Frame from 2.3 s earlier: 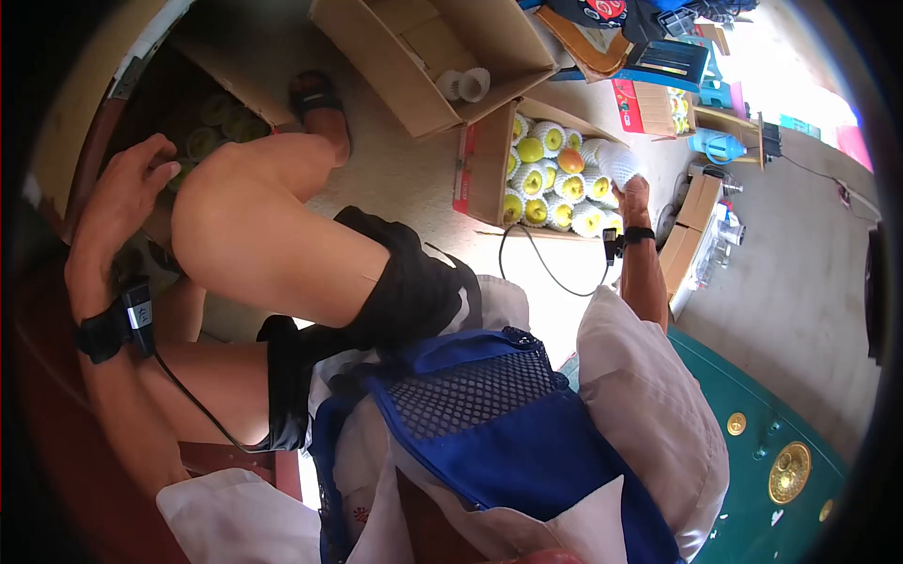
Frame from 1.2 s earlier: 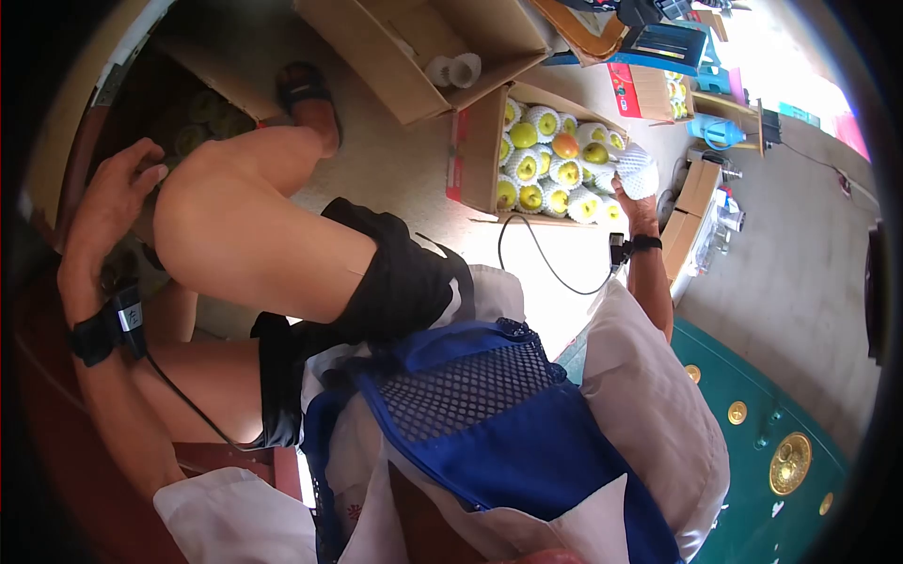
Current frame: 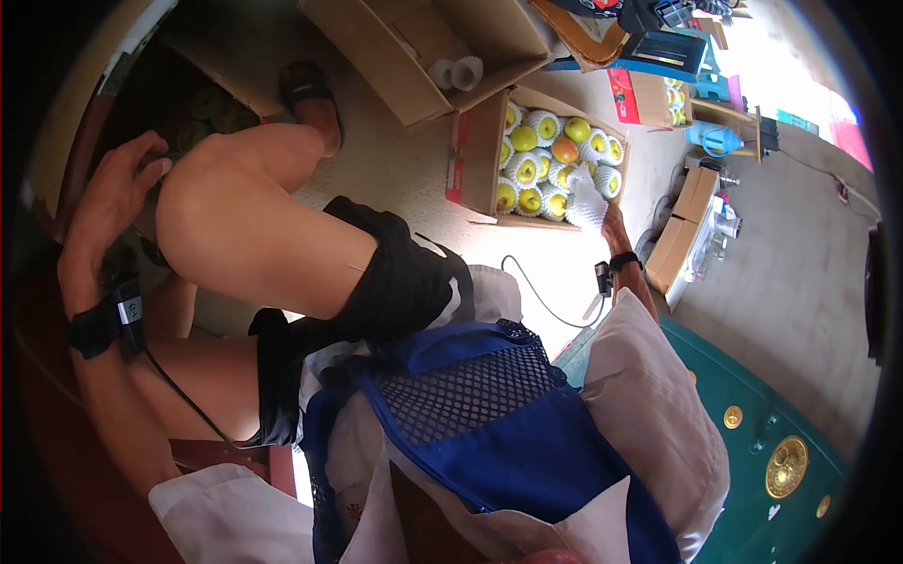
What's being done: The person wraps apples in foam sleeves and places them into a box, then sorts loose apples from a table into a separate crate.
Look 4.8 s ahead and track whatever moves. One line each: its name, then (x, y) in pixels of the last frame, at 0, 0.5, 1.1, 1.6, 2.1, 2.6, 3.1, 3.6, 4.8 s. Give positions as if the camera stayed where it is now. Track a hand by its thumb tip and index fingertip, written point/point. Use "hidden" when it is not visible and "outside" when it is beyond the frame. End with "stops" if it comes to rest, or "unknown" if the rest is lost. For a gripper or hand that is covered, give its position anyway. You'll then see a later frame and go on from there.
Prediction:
bunch of white foam sleeves: (586, 200) (608, 196) (562, 86) outside (409, 14) stops
red-yellow apple: (564, 149) (564, 149) (564, 149) (564, 149) (564, 149) (564, 149) (564, 149) (564, 148) outside
yellow-green apple: hidden (581, 205) (581, 205) (581, 205) (581, 205) (581, 205) (585, 212) hidden (160, 17)
left hand: (160, 161)/(157, 150) (159, 160)/(154, 151) (159, 164)/(157, 150) (150, 171)/(147, 159) (147, 167)/(145, 153) (153, 162)/(155, 146) (159, 162)/(158, 152) (155, 167)/(154, 154) (140, 176)/(130, 176)
right hand: (247, 248)/(268, 224) (249, 246)/(268, 224) (287, 230)/(294, 195) (485, 8)/(488, 3) (504, 11)/(495, 5) (554, 110)/(531, 98) (547, 130)/(535, 115) (552, 132)/(551, 120) outside

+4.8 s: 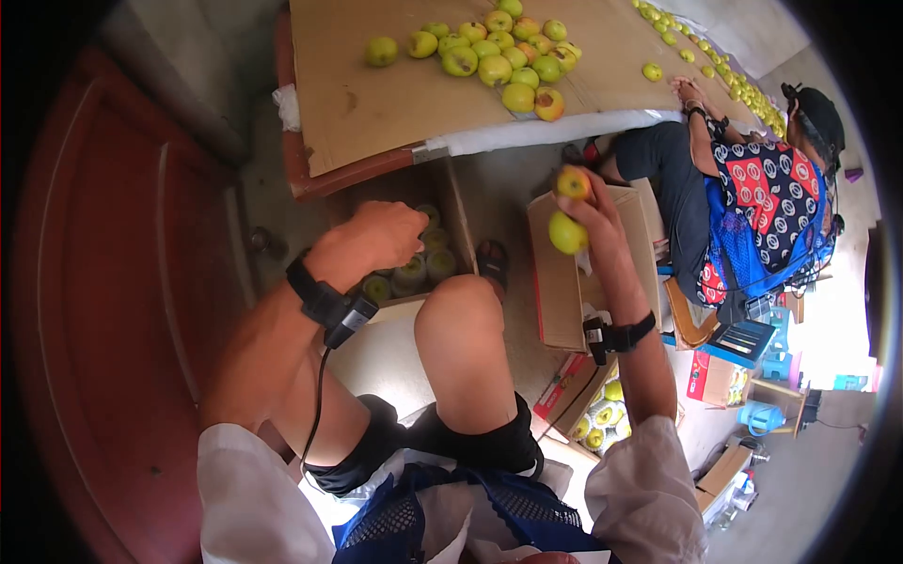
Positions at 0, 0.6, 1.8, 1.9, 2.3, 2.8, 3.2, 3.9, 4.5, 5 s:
red-yellow apple: (573, 183) (559, 195) (607, 451) (595, 469) (724, 412) (641, 143) (513, 2) hidden hidden (452, 3)
yellow-green apple: (567, 233) (559, 230) (625, 478) (613, 492) (741, 457) hidden hidden (464, 14) (450, 16) (452, 15)
left hand: (415, 248)/(404, 237) (414, 241)/(409, 229) (410, 265)/(414, 254) (401, 266)/(407, 259) (427, 272)/(433, 258) unknown
right hand: (566, 200)/(570, 172) (558, 205)/(559, 176) (623, 458)/(618, 432) (621, 467)/(615, 444) (683, 477)/(680, 456) unknown

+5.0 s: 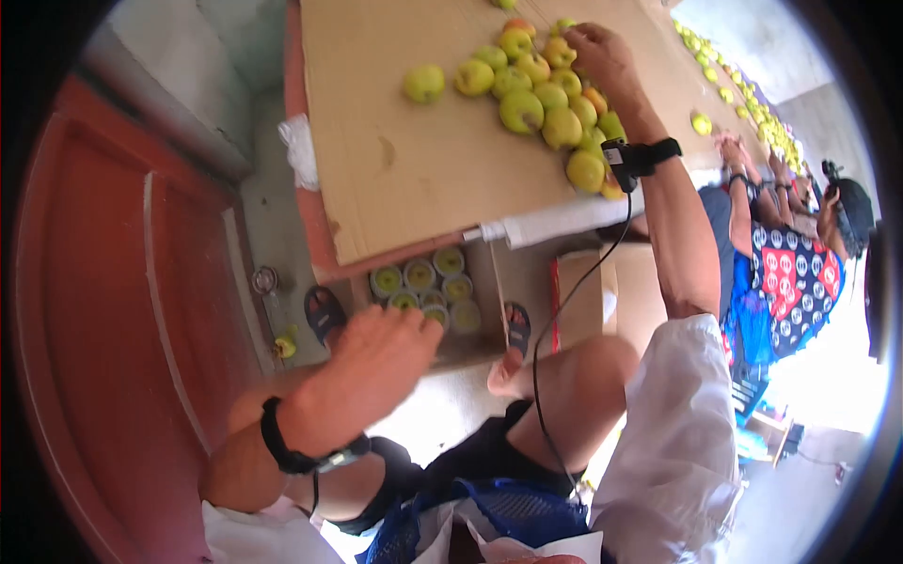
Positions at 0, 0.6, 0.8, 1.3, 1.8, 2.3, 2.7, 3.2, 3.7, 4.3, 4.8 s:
left hand: (423, 356)/(416, 342) (464, 371)/(474, 348) (479, 389)/(492, 368) (541, 390)/(549, 375) unknown
right hand: (563, 32)/(564, 36) (707, 336)/(703, 328) (701, 356)/(695, 346) (806, 316)/(803, 304) unknown

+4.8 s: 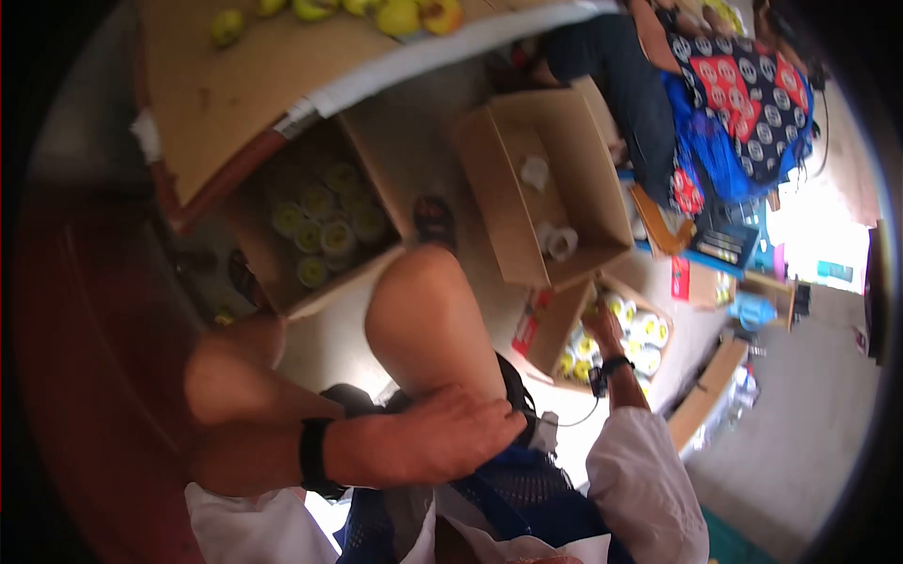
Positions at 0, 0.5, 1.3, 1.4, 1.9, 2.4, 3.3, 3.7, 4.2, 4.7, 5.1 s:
green apple: (597, 323) (600, 326) (412, 59) (358, 17) outside outside outside outside outside hidden hidden
green apple: hidden hidden (453, 119) (408, 56) hidden hidden hidden hidden hidden hidden hidden
left hand: (484, 439)/(507, 422) (476, 443)/(491, 431) (494, 454)/(490, 433) (495, 441)/(487, 423) (454, 301)/(448, 298) (464, 299)/(464, 283) (479, 289)/(486, 267) (483, 294)/(487, 273) (476, 292)/(481, 276) (488, 357)/(505, 346) (495, 430)/(504, 430)
right hand: (584, 316)/(596, 300) (596, 325)/(606, 310) (455, 83)/(459, 34) (389, 31)/outside outside outside outside outside outside outside (653, 262)/(643, 254)

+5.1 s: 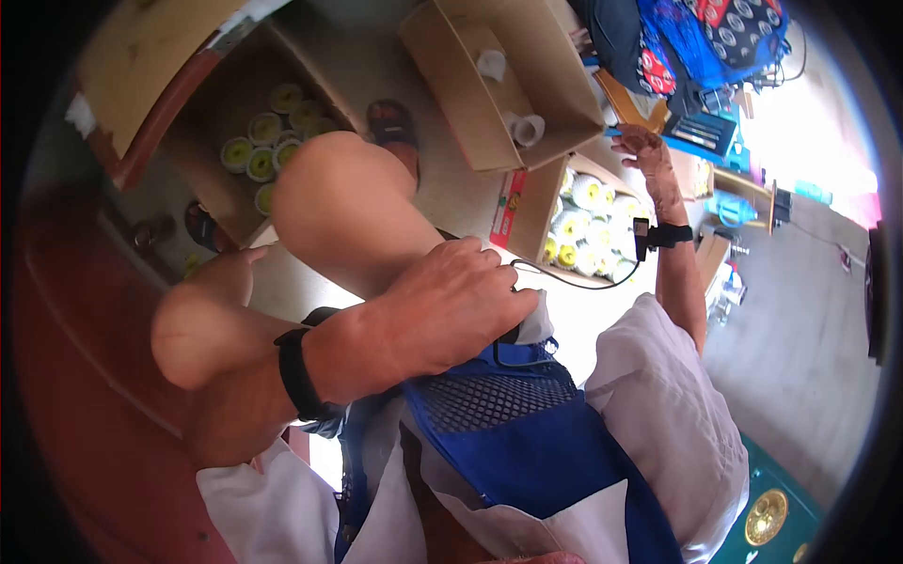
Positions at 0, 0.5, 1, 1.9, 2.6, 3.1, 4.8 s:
bunch of white foam sleeves: hidden hidden (631, 210) (651, 239) (637, 265) (638, 260) (615, 234)
right hand: (632, 134)/(619, 128) (639, 242)/(640, 241) (627, 220)/(635, 221) (646, 240)/(649, 241) (623, 269)/(632, 270) (629, 266)/(633, 262) (618, 236)/(614, 227)

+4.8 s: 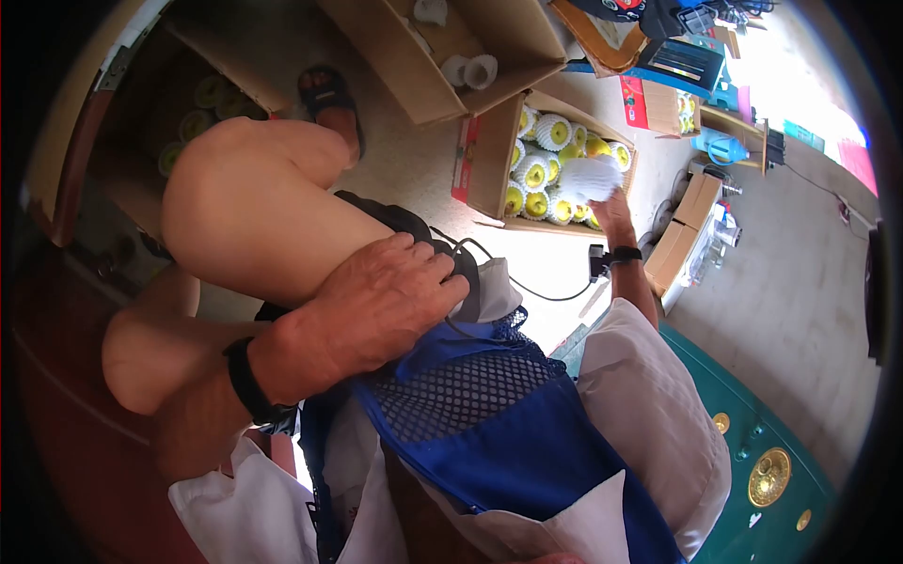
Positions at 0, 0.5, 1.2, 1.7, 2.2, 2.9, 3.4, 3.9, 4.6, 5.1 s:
bunch of white foam sleeves: (590, 178) (539, 172) (555, 133) (573, 135) (600, 171) (573, 208) (569, 207) (588, 205) (588, 106) (437, 9)
right hand: (594, 180)/(588, 170) (548, 170)/(548, 172) (558, 132)/(560, 126) (575, 135)/(584, 122) (614, 169)/(608, 161) (583, 209)/(581, 199) (577, 205)/(579, 195) (602, 197)/(597, 185) (607, 101)/(595, 83) outside

